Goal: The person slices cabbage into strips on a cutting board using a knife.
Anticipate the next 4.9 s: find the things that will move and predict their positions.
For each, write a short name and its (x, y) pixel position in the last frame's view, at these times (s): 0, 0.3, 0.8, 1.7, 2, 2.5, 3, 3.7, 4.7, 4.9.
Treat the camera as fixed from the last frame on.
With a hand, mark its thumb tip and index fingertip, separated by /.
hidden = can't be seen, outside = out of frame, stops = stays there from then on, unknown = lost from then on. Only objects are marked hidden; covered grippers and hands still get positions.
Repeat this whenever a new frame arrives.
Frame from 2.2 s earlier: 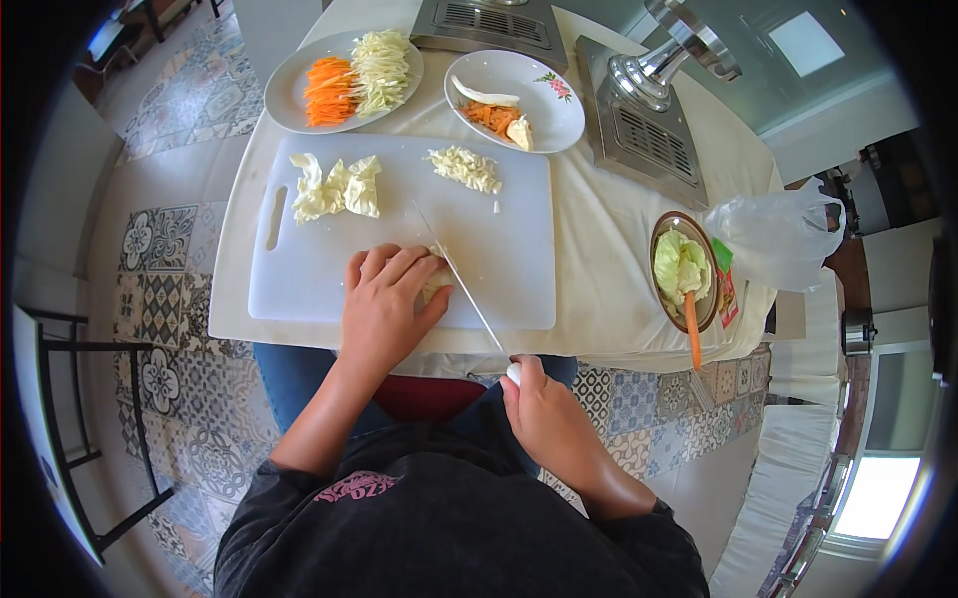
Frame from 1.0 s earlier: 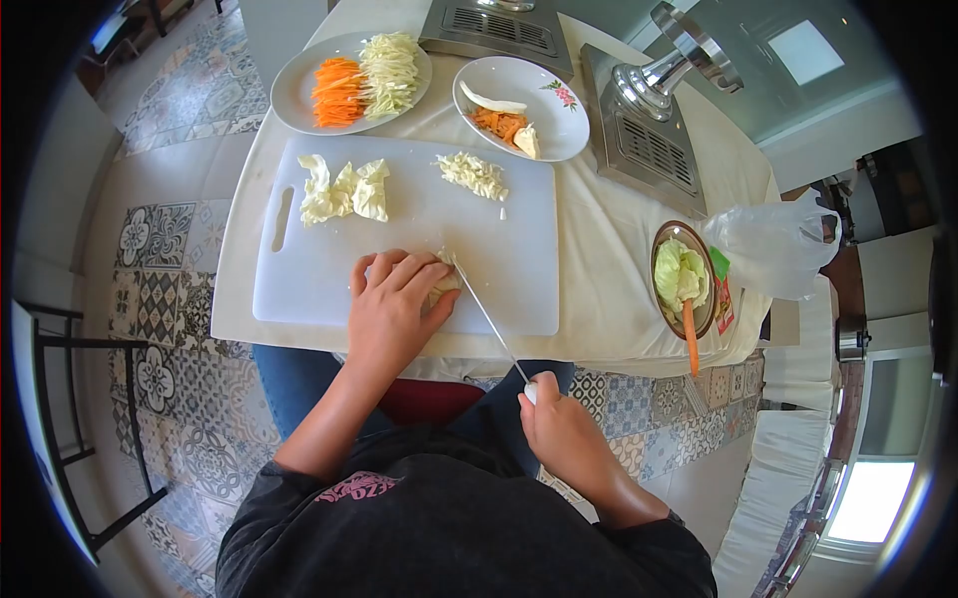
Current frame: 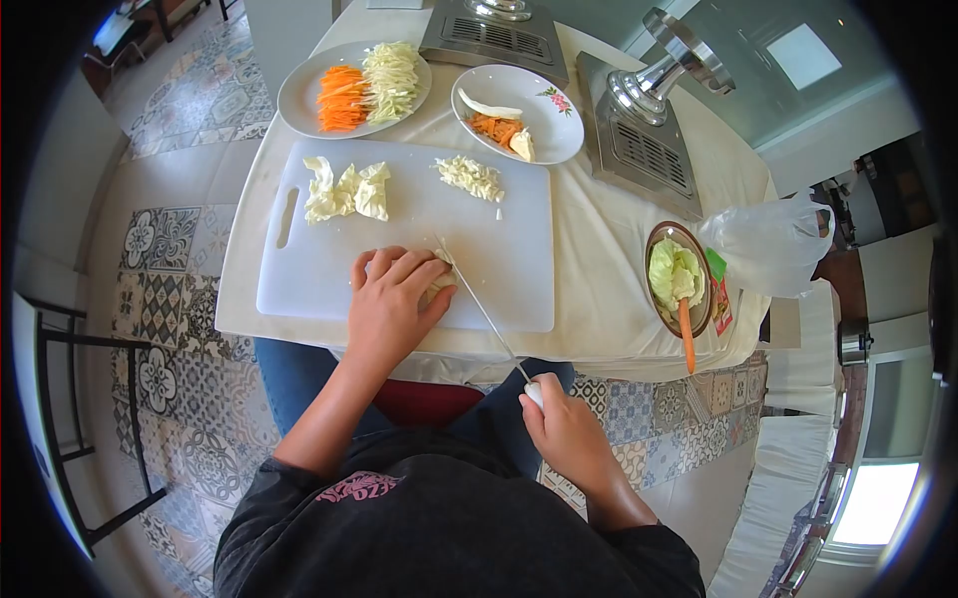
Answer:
white-handled kitchen knife: (489, 320) (493, 327) (493, 325) (501, 317) (487, 309) (475, 307) (487, 328) (467, 293) (478, 310) (464, 286)
right hand: (520, 398)/(538, 393) (524, 405)/(543, 401) (528, 406)/(548, 400) (529, 389)/(550, 387) (520, 392)/(541, 390) (501, 387)/(523, 386) (514, 409)/(535, 407) (491, 366)/(512, 365) (505, 386)/(525, 383) (490, 362)/(509, 361)

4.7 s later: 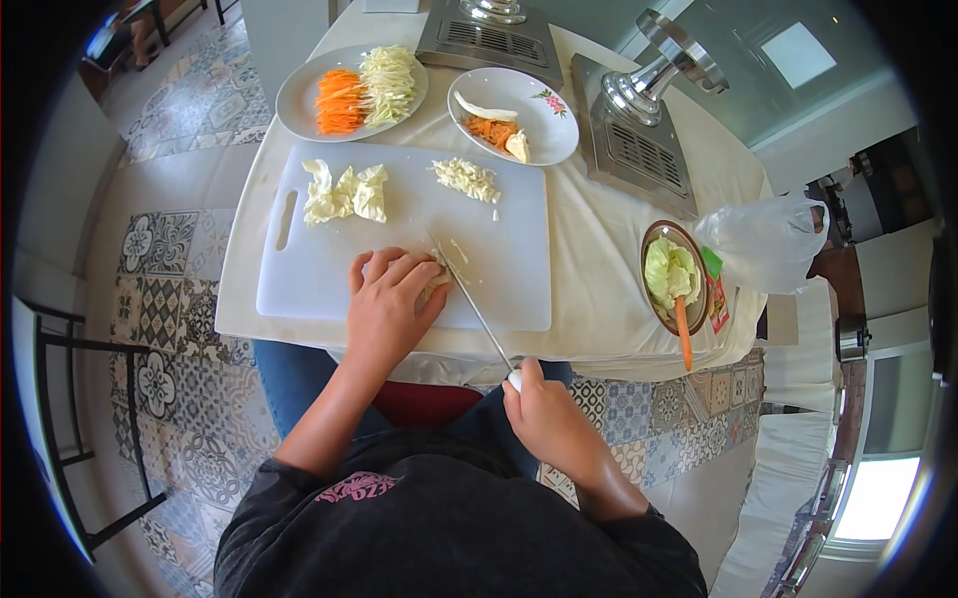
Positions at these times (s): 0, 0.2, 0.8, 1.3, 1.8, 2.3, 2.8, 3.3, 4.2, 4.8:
white-handled kitchen knife: (476, 309) (462, 286) (473, 295) (470, 297) (487, 328) (464, 291) (490, 333) (469, 306) (491, 316) (481, 316)
right hand: (503, 384)/(523, 381) (488, 361)/(507, 360) (505, 375)/(526, 377) (501, 375)/(516, 371) (524, 407)/(541, 403) (491, 364)/(511, 362) (525, 412)/(544, 406) (503, 383)/(521, 383) (524, 394)/(542, 392) (516, 397)/(535, 398)

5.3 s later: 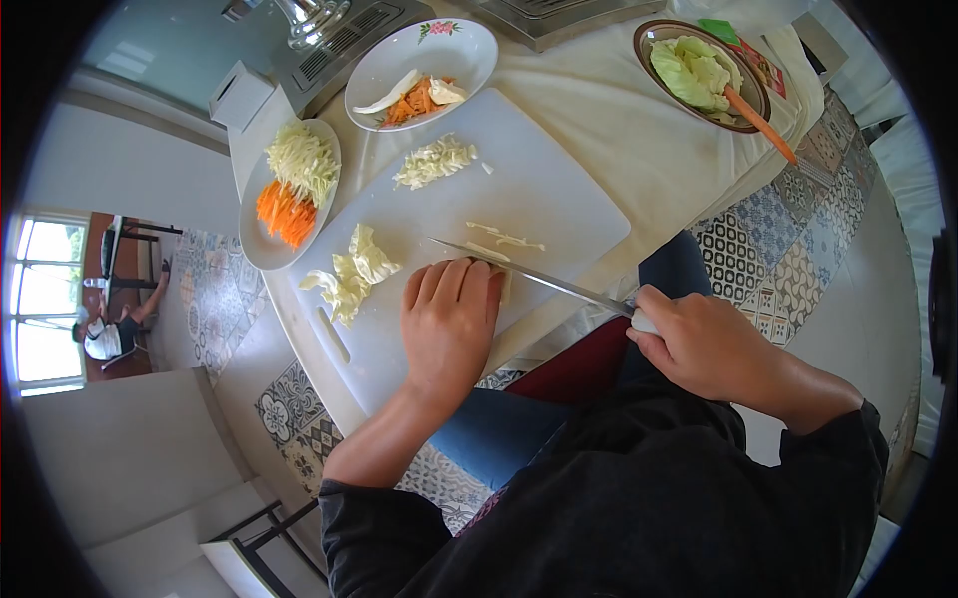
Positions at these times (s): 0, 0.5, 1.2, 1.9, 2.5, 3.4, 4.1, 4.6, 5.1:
white-handled kitchen knife: (542, 278) (547, 278) (542, 277) (559, 288) (561, 268) (552, 288) (523, 271) (591, 301) (573, 283)
right hand: (637, 336)/(659, 321) (642, 339)/(661, 323) (630, 334)/(646, 318) (647, 352)/(665, 336) (640, 334)/(667, 322) (634, 353)/(664, 346) (604, 330)/(628, 320) (678, 367)/(708, 357) (654, 353)/(682, 345)

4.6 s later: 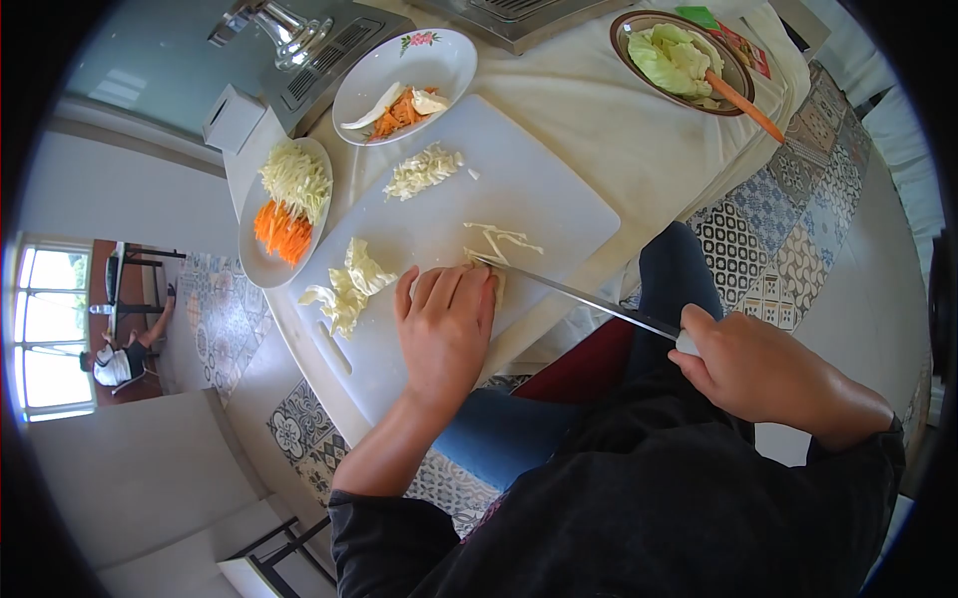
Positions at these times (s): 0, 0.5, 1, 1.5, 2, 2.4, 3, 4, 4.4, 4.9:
white-handled kitchen knife: (584, 298) (564, 281) (562, 273) (574, 274) (561, 284) (546, 291) (551, 291) (500, 266) (531, 274) (546, 273)
left hand: (486, 281)/(480, 272) (483, 283)/(483, 276) (486, 283)/(484, 273) (480, 283)/(483, 270) (486, 285)/(485, 270) (487, 285)/(482, 274) (487, 287)/(485, 278) (484, 297)/(489, 281) (500, 299)/(483, 274) (490, 294)/(459, 266)
right hand: (677, 358)/(708, 346) (651, 345)/(680, 336) (649, 345)/(681, 336) (655, 349)/(684, 345) (647, 358)/(676, 349) (628, 357)/(657, 347) (633, 350)/(660, 345) (586, 315)/(612, 304) (617, 316)/(642, 301) (634, 317)/(641, 289)

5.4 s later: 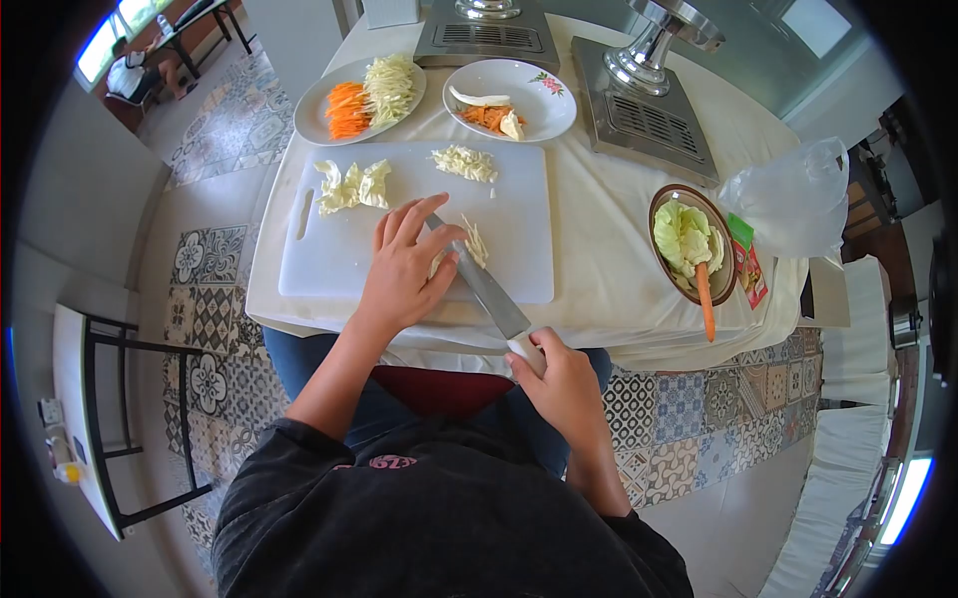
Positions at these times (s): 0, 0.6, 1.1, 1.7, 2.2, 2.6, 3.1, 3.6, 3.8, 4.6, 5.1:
white-handled kitchen knife: (486, 292) (488, 278) (466, 272) (484, 265) (476, 268) (471, 267) (494, 292) (457, 256) (450, 252) (468, 268) (467, 251)
left hand: (448, 256)/(462, 240) (420, 264)/(427, 244) (440, 266)/(441, 252) (438, 288)/(448, 264) (438, 291)/(453, 264) (439, 290)/(455, 262) (440, 291)/(453, 264) (442, 290)/(452, 265) (444, 289)/(450, 265) (463, 278)/(468, 253) (421, 283)/(439, 261)
right hand: (510, 356)/(527, 343) (521, 354)/(516, 358) (501, 338)/(492, 362) (525, 340)/(523, 283) (533, 353)/(508, 292) (535, 350)/(505, 294) (561, 381)/(528, 317) (512, 340)/(480, 278) (506, 335)/(474, 276) (532, 336)/(482, 291) (536, 333)/(500, 277)

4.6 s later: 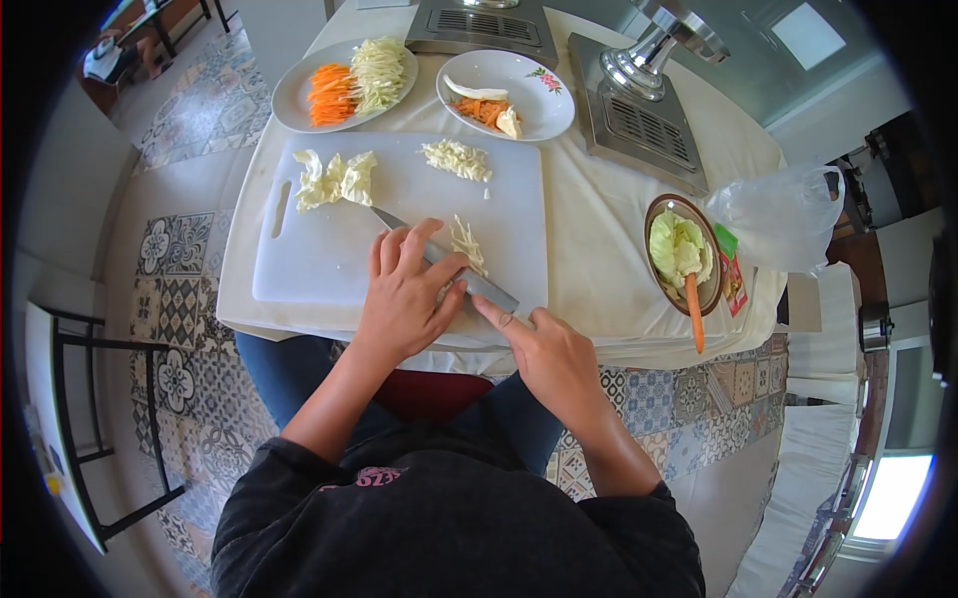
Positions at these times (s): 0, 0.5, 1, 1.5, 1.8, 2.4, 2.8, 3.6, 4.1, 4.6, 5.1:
white-handled kitchen knife: (461, 275) (462, 258) (464, 282) (479, 307) (478, 308) (445, 270) (465, 278) (456, 273) (454, 271) (459, 268) (479, 305)
left hand: (457, 286)/(463, 259) (412, 290)/(432, 267) (431, 304)/(445, 275) (437, 298)/(444, 272) (439, 297)/(444, 273) (437, 299)/(439, 276) (439, 296)/(440, 272) stops
right hand: (525, 346)/(477, 300) (531, 345)/(499, 287) (521, 371)/(503, 309) (519, 401)/(513, 330) (520, 413)/(513, 340) (487, 363)/(468, 297) (499, 357)/(493, 293) (494, 362)/(485, 301) (492, 362)/(484, 304) (493, 361)/(487, 299) (515, 399)/(511, 332)

